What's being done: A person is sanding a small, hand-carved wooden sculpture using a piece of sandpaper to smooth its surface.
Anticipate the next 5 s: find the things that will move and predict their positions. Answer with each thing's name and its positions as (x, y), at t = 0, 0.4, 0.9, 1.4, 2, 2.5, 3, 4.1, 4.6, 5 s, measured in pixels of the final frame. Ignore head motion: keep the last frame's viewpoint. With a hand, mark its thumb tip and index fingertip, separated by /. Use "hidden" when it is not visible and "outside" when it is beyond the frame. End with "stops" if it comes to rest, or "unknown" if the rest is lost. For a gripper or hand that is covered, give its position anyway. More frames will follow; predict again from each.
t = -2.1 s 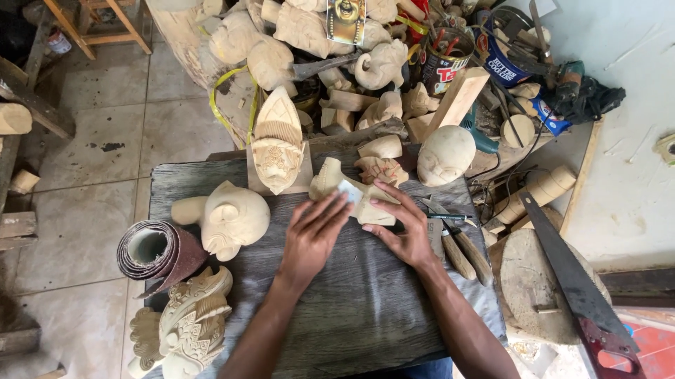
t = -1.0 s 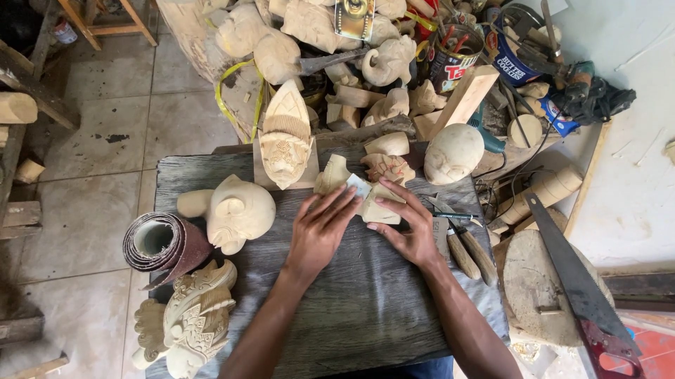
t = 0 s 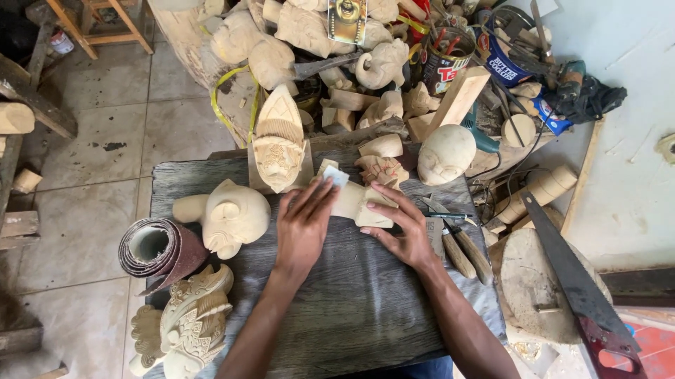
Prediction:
small pale blue sandpaper piece: (335, 177) (335, 184) (351, 193) (350, 191) (338, 187) (351, 193) (345, 189) (342, 186) (331, 182) (336, 184)
left hand: (331, 201)/(339, 193) (332, 208)/(340, 197) (348, 220)/(357, 210) (342, 217)/(351, 207) (334, 213)/(341, 202) (345, 220)/(353, 209) (338, 214)/(347, 204) (339, 212)/(346, 202) (328, 207)/(335, 196) (334, 210)/(341, 200)

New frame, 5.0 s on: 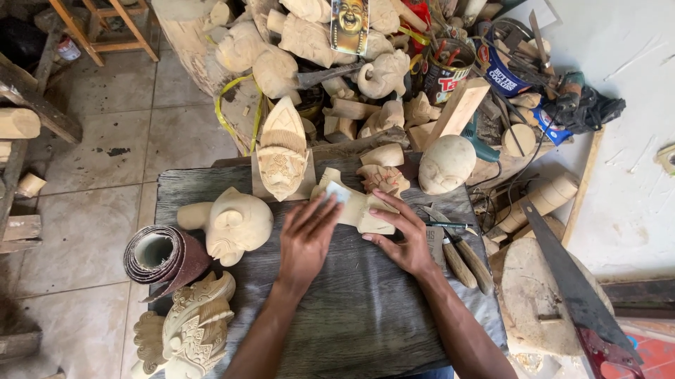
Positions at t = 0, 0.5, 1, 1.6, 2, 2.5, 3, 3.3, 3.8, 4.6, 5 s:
carved wooden torso sculpture: (355, 206) (356, 206) (357, 206) (363, 200) (364, 198) (358, 210) (364, 197) (365, 199) (363, 202) (366, 197) (362, 206)
small pale blue sandpaper piece: (337, 193) (351, 200) (338, 195) (346, 197) stops
left hand: (335, 218)/(342, 209) (347, 224)/(355, 215) (343, 221)/(343, 208) stops
right hand: (363, 232)/(369, 210) (363, 231)/(369, 210) (362, 232)/(370, 209) (371, 225)/(383, 202) (372, 224)/(383, 203) (363, 236)/(370, 214) (372, 224)/(382, 203) (371, 227)/(380, 207) (368, 229)/(378, 208) (374, 222)/(386, 203) (370, 230)/(380, 207)

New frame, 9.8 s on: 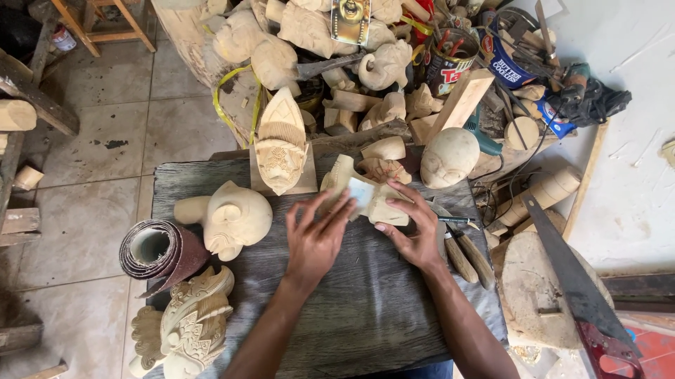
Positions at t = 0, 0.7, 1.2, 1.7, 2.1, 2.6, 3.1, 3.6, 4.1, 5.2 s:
carved wooden torso sculpture: (367, 196) (382, 180) (378, 186) (372, 198) (369, 206) (371, 214) (381, 187) (361, 191) (361, 191) (360, 184)
small pale blue sandpaper piece: (360, 193) (361, 200) (360, 197) (360, 193) (361, 198) (375, 206) (384, 188) (356, 202) (382, 182) (382, 183)
left hand: (353, 216)/(354, 207) (346, 221)/(355, 209) (345, 219)/(357, 205) (362, 217)/(365, 196) (354, 221)/(360, 205) (360, 225)/(373, 216) (351, 229)/(342, 209) (377, 242)/(334, 189) (367, 235)/(329, 190) (360, 231)/(354, 206)
right hand: (375, 221)/(386, 202) (396, 206)/(412, 188) (392, 210)/(407, 192) (381, 220)/(397, 196) (378, 233)/(389, 200) (384, 218)/(379, 194) (397, 190)/(405, 168) (371, 203)/(373, 176) (394, 191)/(400, 182) (388, 196)/(384, 190)

